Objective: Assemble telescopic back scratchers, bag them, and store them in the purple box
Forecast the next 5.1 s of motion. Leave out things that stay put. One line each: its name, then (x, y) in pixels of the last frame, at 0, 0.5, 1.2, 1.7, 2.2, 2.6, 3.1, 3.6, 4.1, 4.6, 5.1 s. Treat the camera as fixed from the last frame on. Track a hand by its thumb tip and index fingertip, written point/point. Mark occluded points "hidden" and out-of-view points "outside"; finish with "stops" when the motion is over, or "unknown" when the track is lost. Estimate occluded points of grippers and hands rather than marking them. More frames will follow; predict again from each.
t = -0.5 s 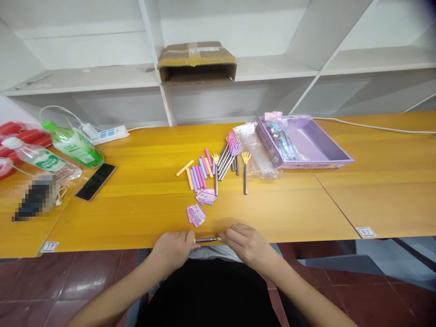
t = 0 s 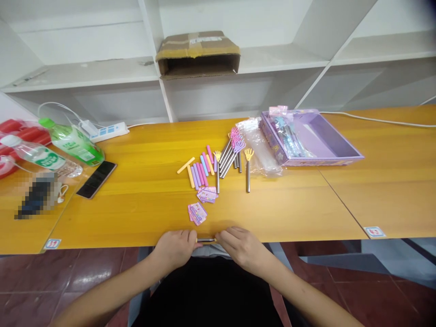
yellow telescopic back scratcher: (205, 240) (205, 234) (219, 224) (227, 224) (225, 225) (221, 232) (204, 231) (204, 230) (205, 230) (203, 235) (222, 227)
left hand: (200, 244)/(190, 242) (200, 239)/(191, 234) (152, 218)/(144, 224) (144, 223)/(139, 228) (141, 223)/(139, 225) (161, 230)/(158, 233) (192, 228)/(189, 230) (193, 229)/(190, 231) (193, 230)/(191, 233) (197, 237)/(186, 239) (140, 219)/(137, 227)
right hand: (220, 242)/(220, 246) (225, 231)/(218, 229) (298, 224)/(287, 220) (316, 221)/(306, 210) (308, 221)/(306, 214) (283, 225)/(276, 219) (229, 226)/(227, 229) (224, 228)/(225, 231) (227, 228)/(227, 231) (235, 230)/(226, 229) (305, 220)/(299, 217)

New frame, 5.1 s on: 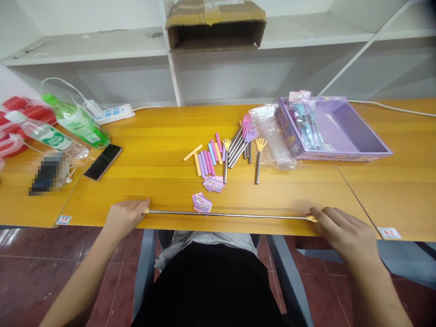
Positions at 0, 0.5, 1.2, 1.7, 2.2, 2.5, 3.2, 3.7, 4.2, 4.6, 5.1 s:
yellow telescopic back scratcher: (227, 215) (232, 212) (232, 213) (219, 212) (213, 213) (214, 211) (207, 150) (192, 147) (195, 147) (209, 160) (224, 159)
clear plastic bag: hidden hidden hidden hidden hidden hidden hidden (270, 133) (266, 112) (212, 147) (215, 152)
left hand: (145, 202)/(142, 210) (144, 202)/(142, 208) (152, 203)/(149, 208) (183, 212)/(183, 213) (196, 213)/(197, 212) (202, 210)/(201, 210) (198, 160)/(200, 159) (189, 157)/(185, 158) (195, 160)/(194, 162) (210, 178)/(210, 180) (212, 181)/(209, 184)
right hand: (313, 214)/(307, 210) (325, 213)/(318, 208) (311, 207)/(318, 212) (257, 199)/(262, 204) (232, 201)/(239, 206) (227, 200)/(235, 205) (246, 143)/(248, 135) (274, 146)/(285, 140) (266, 131)/(262, 134) (217, 164)/(214, 165) (224, 157)/(222, 160)

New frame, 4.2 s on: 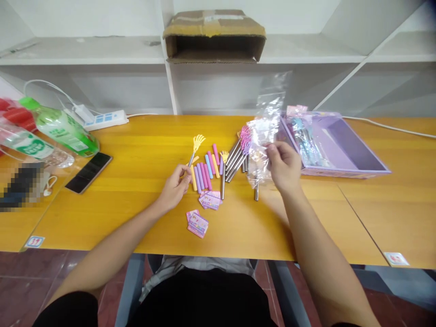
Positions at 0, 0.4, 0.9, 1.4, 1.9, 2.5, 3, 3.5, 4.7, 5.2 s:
yellow telescopic back scratcher: (191, 160) (207, 175) (223, 176) (221, 181) (213, 187) (212, 187) (198, 176) (185, 173) (180, 168) (189, 169)
clear plastic bag: (267, 127) (210, 161) (214, 167) (153, 144) (150, 150) (156, 156) (152, 154) (157, 158) (177, 165) (187, 164)
left hand: (192, 175)/(190, 176) (208, 196)/(208, 197) (210, 200)/(207, 202) (187, 169)/(185, 172) (184, 167)/(183, 170) (188, 171)/(187, 170) (181, 166)/(177, 170) (186, 169)/(186, 172) (199, 181)/(198, 179) (206, 190)/(207, 191)
right hand: (267, 147)/(262, 148) (215, 182)/(212, 181) (223, 174)/(221, 176) (222, 183)/(213, 181) (215, 191)/(207, 189) (213, 191)/(208, 189) (216, 188)/(211, 183) (216, 187)/(215, 184) (211, 204)/(207, 203) (213, 201)/(206, 200)

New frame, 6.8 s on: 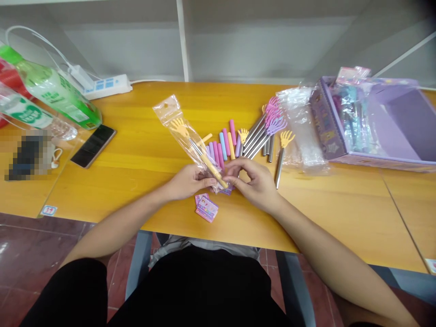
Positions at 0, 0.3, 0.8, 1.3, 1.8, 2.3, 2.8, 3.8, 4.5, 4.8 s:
yellow telescopic back scratcher: (200, 153) (201, 152) (204, 152) (212, 169) (219, 233) (213, 234) (210, 236) stops
clear plastic bag: (193, 145) (194, 143) (199, 142) (209, 161) (219, 231) (213, 230) stops
pink and purple label card: hidden hidden hidden hidden hidden (229, 188) (242, 161) (222, 173) (223, 172) (221, 176)
left hand: (221, 182)/(220, 182) (222, 183)/(222, 180) (225, 185)/(221, 181) (216, 174)/(214, 170) (226, 192)/(222, 189) (219, 177)/(216, 192) (219, 175)/(222, 186) (220, 177)/(218, 193) (216, 179)/(220, 189) (219, 184)/(223, 190)
right hand: (224, 179)/(225, 169) (224, 177)/(224, 171) (223, 178)/(226, 178) (228, 201)/(231, 198) (225, 189)/(229, 189) (224, 192)/(232, 188) (248, 164)/(255, 169) (230, 180)/(232, 175) (230, 178)/(233, 173) (231, 180)/(228, 176)

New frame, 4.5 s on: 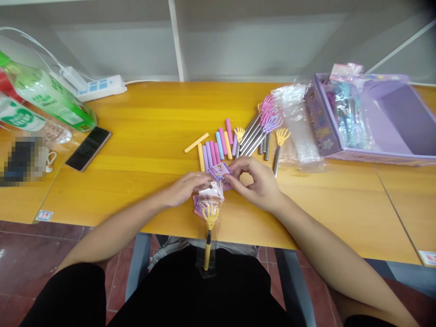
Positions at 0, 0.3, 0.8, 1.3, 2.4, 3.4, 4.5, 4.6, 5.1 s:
yellow telescopic back scratcher: (208, 238) (209, 238) (209, 240) (208, 239) (212, 238) (214, 240) (228, 171) (242, 155) (344, 107)
clear plastic bag: (208, 231) (209, 232) (211, 229) (209, 229) (213, 229) (215, 233) (219, 165) (236, 150) (342, 101)
pink and purple label card: (219, 172) (217, 176) (216, 183) (216, 182) (219, 183) (224, 185) (177, 134) (200, 103) (337, 63)
left hand: (213, 179)/(217, 189) (216, 184)/(220, 190) (219, 184)/(219, 193) (217, 178)/(215, 187) (219, 193)/(220, 177) (221, 196)/(214, 190) (194, 154)/(189, 143) (193, 154)/(190, 144) (201, 158)/(198, 157)
right hand: (226, 178)/(229, 173) (228, 180)/(224, 176) (226, 178)/(219, 174) (225, 178)/(226, 182) (228, 168)/(230, 176) (218, 191)/(217, 182) (233, 194)/(228, 185) (248, 172)/(241, 160) (350, 115)/(349, 112)

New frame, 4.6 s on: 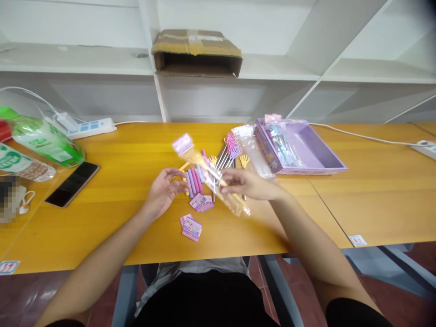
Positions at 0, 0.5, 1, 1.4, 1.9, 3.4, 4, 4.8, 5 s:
yellow telescopic back scratcher: (217, 179) (279, 142) (281, 145) stops
clear plastic bag: (212, 175) (276, 138) (279, 142) stops
pink and purple label card: (183, 144) (267, 117) stops
yellow handle sleeve: (184, 165) (184, 165) (179, 170) (170, 173) (181, 170) (199, 178) (201, 182) (201, 186) (201, 186)
left hand: (180, 181)/(177, 173) (186, 183)/(184, 183) (172, 177)/(175, 174) (168, 181)/(169, 175) (170, 172)/(169, 172) (188, 182)/(183, 182) (192, 187)/(191, 184) (191, 192)/(196, 191) (190, 192)/(197, 190)
right hand: (222, 191)/(217, 183) (283, 147)/(282, 144) (252, 156)/(252, 163) (240, 168)/(246, 174) (243, 171)/(247, 174) (253, 156)/(247, 165) (255, 157)/(249, 166) (254, 158)/(250, 170) (254, 160)/(250, 171)

